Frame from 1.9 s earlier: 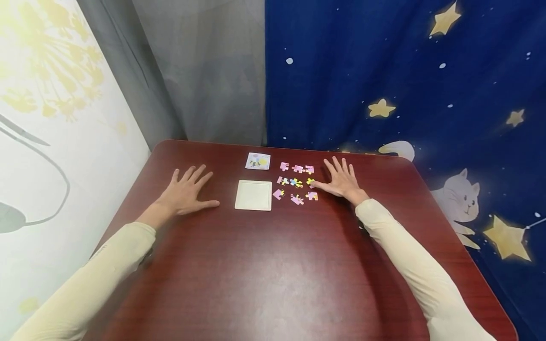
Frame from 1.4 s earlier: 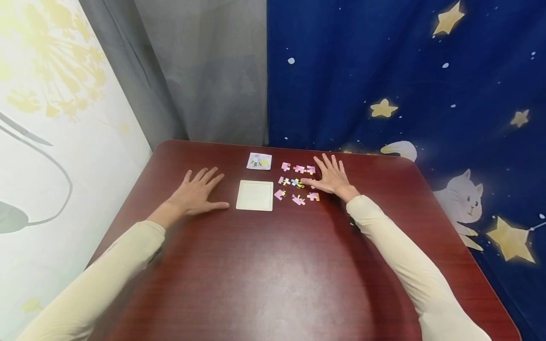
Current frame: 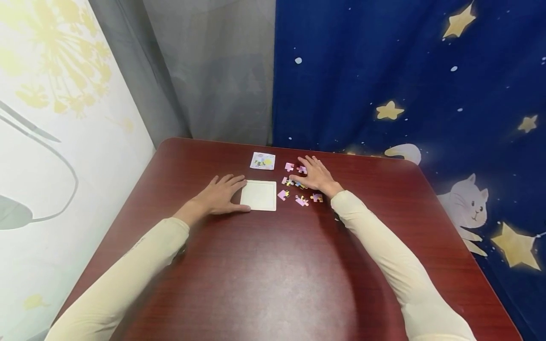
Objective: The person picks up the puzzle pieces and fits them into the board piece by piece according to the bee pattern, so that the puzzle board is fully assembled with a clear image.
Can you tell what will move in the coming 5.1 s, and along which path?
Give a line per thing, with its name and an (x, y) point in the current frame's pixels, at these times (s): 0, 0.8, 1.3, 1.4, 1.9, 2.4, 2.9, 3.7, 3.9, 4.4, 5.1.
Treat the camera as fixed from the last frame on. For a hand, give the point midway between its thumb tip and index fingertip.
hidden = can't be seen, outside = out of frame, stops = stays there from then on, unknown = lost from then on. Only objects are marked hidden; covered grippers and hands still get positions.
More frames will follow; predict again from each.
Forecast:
pink corner puzzle piece: (289, 167) (289, 166) (286, 168) (285, 169) (285, 169) (285, 169) (280, 170) (268, 179) (264, 180) (256, 184) (249, 187)
right hand: (290, 167) (284, 166) (282, 168) (282, 169) (281, 168) (281, 169) (276, 171) (264, 179) (260, 181) (253, 184) (245, 188)

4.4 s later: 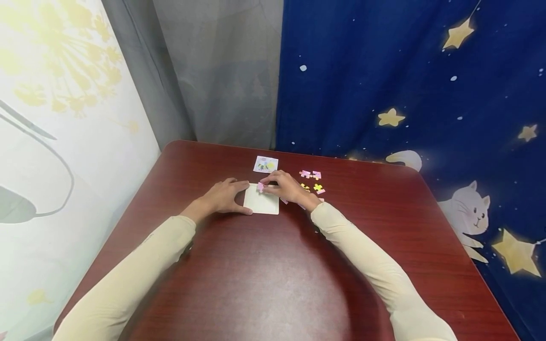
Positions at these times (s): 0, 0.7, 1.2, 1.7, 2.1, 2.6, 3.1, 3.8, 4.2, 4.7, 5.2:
right hand: (257, 187) (249, 190) (247, 190) (248, 190) (248, 190) (249, 190) (254, 186) (278, 177) (289, 174) (299, 173) (297, 175)

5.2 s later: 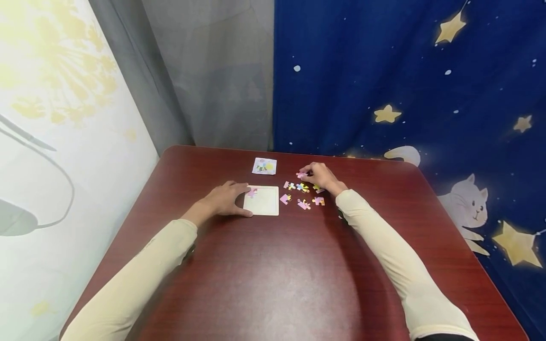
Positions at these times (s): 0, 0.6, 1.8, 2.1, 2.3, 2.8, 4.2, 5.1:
pink edge puzzle piece: (302, 175) (291, 176) (273, 185) (268, 189) (264, 190) stops
right hand: (295, 175) (284, 175) (268, 186) (262, 190) (260, 191) (256, 193) (255, 194) (276, 183)

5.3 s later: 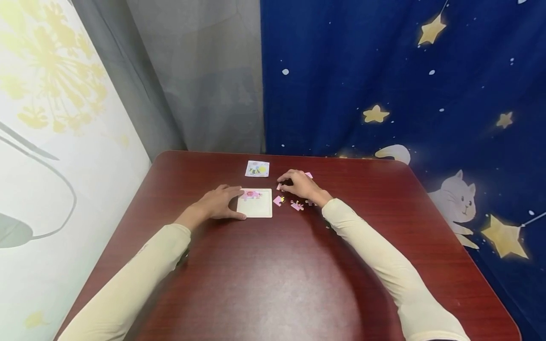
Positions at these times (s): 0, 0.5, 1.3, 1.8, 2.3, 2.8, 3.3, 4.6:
pink corner puzzle piece: (309, 175) (308, 175) (307, 176) (307, 176) (304, 177) (301, 177) (300, 178) (290, 181)
right hand: (274, 184) (288, 179) (302, 175) (303, 175) (300, 176) (295, 177) (294, 179) (282, 180)

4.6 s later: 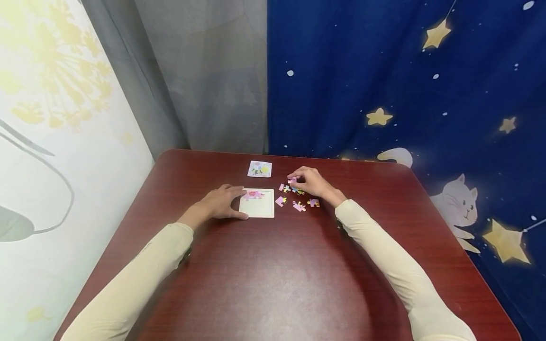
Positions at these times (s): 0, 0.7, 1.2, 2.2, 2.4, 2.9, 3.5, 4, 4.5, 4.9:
pink corner puzzle piece: (293, 182) (284, 187) (275, 189) (267, 193) stops
right hand: (285, 181) (275, 188) (266, 193) (259, 196) (259, 195) (259, 197) (259, 195) (261, 194) (264, 190) (272, 186)

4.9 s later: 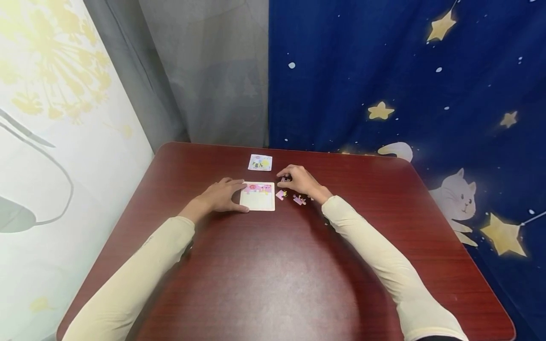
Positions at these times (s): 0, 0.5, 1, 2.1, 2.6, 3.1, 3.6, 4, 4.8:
pink and white patterned puzzle piece: (285, 181) (285, 181) (284, 182) (263, 188) (253, 191) (249, 194) stops
right hand: (273, 181) (278, 183) (277, 183) (257, 188) (248, 192) (244, 194) stops

